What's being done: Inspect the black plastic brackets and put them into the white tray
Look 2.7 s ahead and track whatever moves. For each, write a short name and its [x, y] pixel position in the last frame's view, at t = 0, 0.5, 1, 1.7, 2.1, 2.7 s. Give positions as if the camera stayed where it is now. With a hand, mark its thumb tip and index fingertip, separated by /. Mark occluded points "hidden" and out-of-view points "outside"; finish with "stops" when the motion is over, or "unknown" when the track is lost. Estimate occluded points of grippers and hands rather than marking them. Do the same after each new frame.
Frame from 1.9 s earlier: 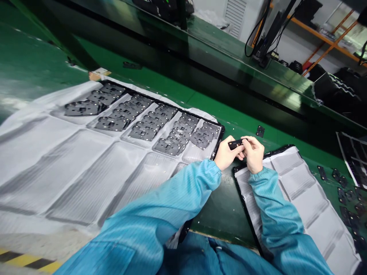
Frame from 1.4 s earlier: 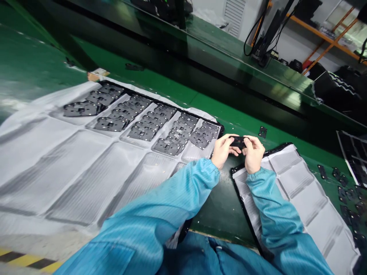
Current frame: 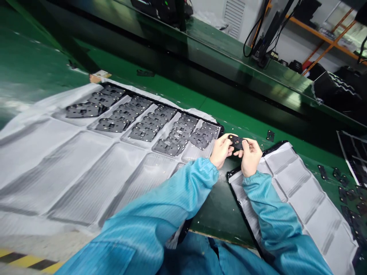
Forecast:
black plastic bracket: [236, 142] [236, 143] [238, 140] [237, 138] [241, 141] [241, 149]
right hand: [245, 141]/[245, 140] [244, 141]/[244, 141] [246, 141]/[245, 140] [244, 143]/[244, 141] [249, 140]/[249, 139] [249, 149]/[250, 149]

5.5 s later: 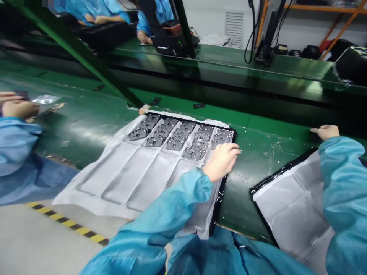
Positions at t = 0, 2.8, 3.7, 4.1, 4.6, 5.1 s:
black plastic bracket: hidden hidden [267, 163] [254, 142] stops
left hand: [236, 156]/[241, 153] [258, 150]/[259, 145] [267, 162]/[268, 166] [255, 147]/[252, 151] stops

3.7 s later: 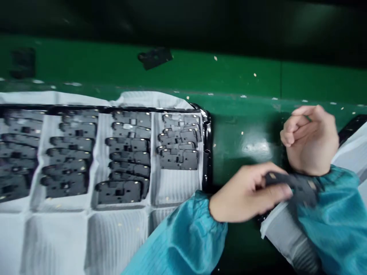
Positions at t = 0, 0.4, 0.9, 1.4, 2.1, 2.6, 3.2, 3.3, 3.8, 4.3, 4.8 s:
black plastic bracket: [291, 188] [256, 145] [259, 140] [259, 140] [258, 139] [258, 135] [259, 136] [259, 138] [249, 135] [257, 141] [257, 143]
left hand: [293, 190]/[289, 186] [258, 151]/[252, 154] [258, 150]/[256, 150] [261, 150]/[257, 150] [261, 149]/[259, 147] [258, 149]/[258, 141] [261, 152]/[259, 143] [258, 151]/[257, 142] [253, 143]/[247, 147] [260, 149]/[254, 153] [257, 146]/[255, 138]
right hand: [318, 105]/[298, 113] [272, 132]/[264, 128] [272, 129]/[265, 124] [271, 127]/[267, 125] [272, 129]/[267, 126] [267, 125]/[271, 119] [270, 129]/[269, 129] [284, 119]/[282, 116] [282, 117]/[279, 113] [270, 129]/[265, 126] [274, 128]/[271, 129]

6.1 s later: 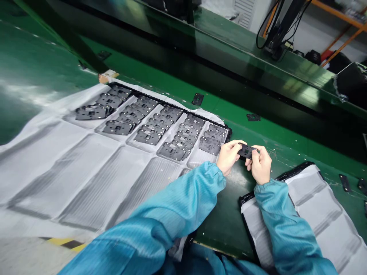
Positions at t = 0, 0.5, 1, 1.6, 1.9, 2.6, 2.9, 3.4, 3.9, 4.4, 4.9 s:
black plastic bracket: [247, 151] [251, 148] [248, 150] [247, 150] [246, 153] [216, 148] [206, 151] stops
black plastic bracket: [198, 99] [198, 99] [198, 99] [198, 99] [198, 99] [198, 99] [198, 99] [235, 115] [274, 132] [234, 138] [224, 134]
left hand: [242, 147]/[246, 145] [245, 147]/[244, 135] [247, 145]/[247, 144] [245, 144]/[246, 144] [241, 146]/[244, 145] [216, 143]/[218, 139] [205, 141]/[208, 137] [228, 115]/[222, 102] [258, 131]/[258, 129] [238, 134]/[234, 137] [242, 135]/[240, 137]
right hand: [254, 150]/[251, 149] [260, 146]/[257, 146] [256, 148]/[254, 149] [254, 148]/[253, 150] [253, 151]/[250, 151] [265, 145]/[252, 149] [262, 145]/[251, 150] [255, 146]/[247, 152] [265, 144]/[262, 144] [250, 151]/[245, 152] [273, 146]/[272, 152]

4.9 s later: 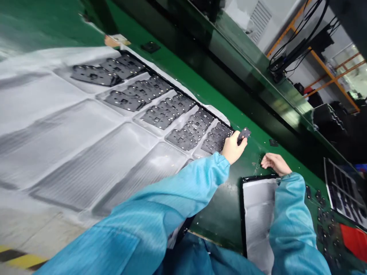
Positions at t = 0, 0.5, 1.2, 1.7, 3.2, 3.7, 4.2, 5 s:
black plastic bracket: [244, 136] [241, 134] [245, 138] [262, 169] [259, 154] stops
left hand: [245, 140]/[243, 141] [245, 139]/[243, 142] [247, 145]/[246, 145] [259, 172]/[258, 172] [251, 158]/[245, 159] [248, 154]/[244, 156] [247, 156]/[246, 157] [248, 154]/[243, 157]
right hand: [265, 155]/[262, 159] [266, 156]/[265, 160] [269, 145]/[269, 140] [239, 133]/[246, 124] [257, 152]/[252, 156] [261, 151]/[257, 152] [255, 152]/[253, 153] [259, 151]/[256, 154]

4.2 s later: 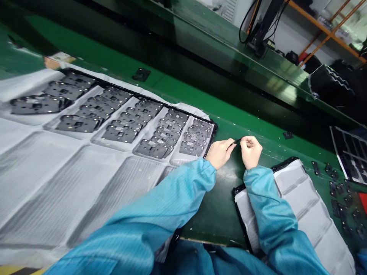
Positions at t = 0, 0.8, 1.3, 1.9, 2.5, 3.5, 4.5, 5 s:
left hand: [235, 146]/[236, 147] [235, 144]/[231, 148] [236, 144]/[233, 148] [238, 143]/[234, 146] [239, 144]/[233, 146] [227, 132]/[225, 139] [228, 137]/[228, 136] [225, 134]/[226, 136]
right hand: [243, 139]/[243, 141] [246, 138]/[245, 141] [249, 137]/[249, 136] [243, 138]/[239, 139] [243, 138]/[239, 135] [236, 140]/[236, 141] stops

